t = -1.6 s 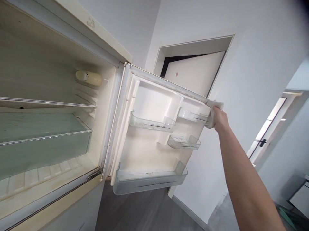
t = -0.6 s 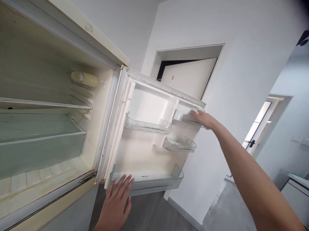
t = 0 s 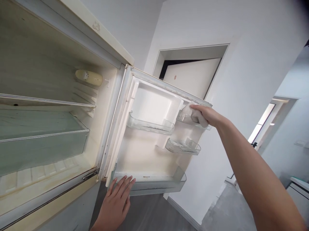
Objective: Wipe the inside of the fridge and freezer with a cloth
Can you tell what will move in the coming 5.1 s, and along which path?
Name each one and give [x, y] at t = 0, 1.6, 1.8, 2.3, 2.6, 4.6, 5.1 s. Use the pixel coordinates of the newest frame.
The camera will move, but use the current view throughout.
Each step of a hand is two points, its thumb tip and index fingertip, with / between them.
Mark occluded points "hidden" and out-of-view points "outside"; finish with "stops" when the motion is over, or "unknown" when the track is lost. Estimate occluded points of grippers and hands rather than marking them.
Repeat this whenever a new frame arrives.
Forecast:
white cleaning cloth: [198, 117] [196, 112] [194, 110] [190, 107] [199, 110] [204, 120] [257, 99]
right hand: [190, 106]/[191, 112] [193, 102]/[192, 103] unknown

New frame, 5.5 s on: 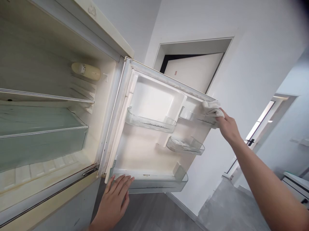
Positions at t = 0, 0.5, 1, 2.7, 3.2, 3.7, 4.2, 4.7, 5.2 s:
white cleaning cloth: [212, 110] [192, 109] [211, 114] [231, 153] [193, 128] [204, 137] [182, 129] [191, 131] [186, 127]
right hand: [216, 115]/[211, 112] [196, 108]/[197, 115] [214, 119]/[210, 117] [238, 145]/[235, 145] [200, 128]/[203, 123] [204, 138]/[207, 138] [177, 129]/[171, 131] [192, 130]/[193, 134] [175, 128]/[185, 127]

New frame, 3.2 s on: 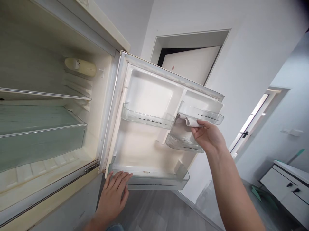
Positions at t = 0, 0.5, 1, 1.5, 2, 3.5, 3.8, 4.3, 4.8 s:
white cleaning cloth: [190, 122] [201, 130] [180, 123] [188, 125] [184, 121] [236, 153] [240, 158] [202, 132] [194, 138]
right hand: [197, 122]/[199, 117] [200, 131]/[203, 130] [175, 123]/[170, 126] [189, 124]/[191, 127] [173, 123]/[182, 122] [240, 146]/[229, 147] [242, 152]/[247, 152] [203, 141]/[197, 134] [198, 141]/[191, 138]

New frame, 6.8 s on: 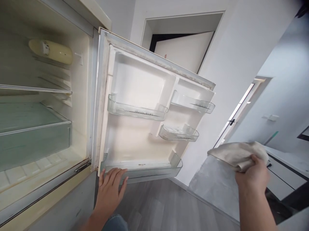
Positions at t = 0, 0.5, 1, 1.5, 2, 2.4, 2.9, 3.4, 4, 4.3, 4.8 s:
white cleaning cloth: [239, 155] [202, 147] [163, 140] [164, 144] [174, 152] [138, 143] [114, 137] [125, 126] [139, 129] [143, 127] [143, 131]
left hand: [126, 180]/[126, 171] [124, 180]/[126, 170] [123, 180]/[127, 170] [121, 181]/[125, 172] [120, 182]/[126, 171] [117, 185]/[127, 170] stops

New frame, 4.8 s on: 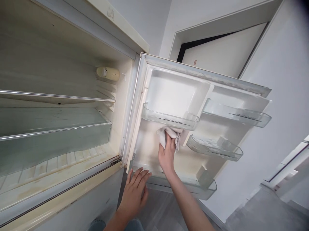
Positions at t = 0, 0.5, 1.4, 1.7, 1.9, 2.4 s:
white cleaning cloth: [169, 137] [171, 140] [149, 159] [166, 149] [174, 164] [185, 158]
right hand: [163, 142]/[167, 130] [164, 147]/[170, 135] [155, 168]/[146, 164] [173, 159]/[162, 154] [183, 166]/[170, 165] [198, 164]/[186, 159]

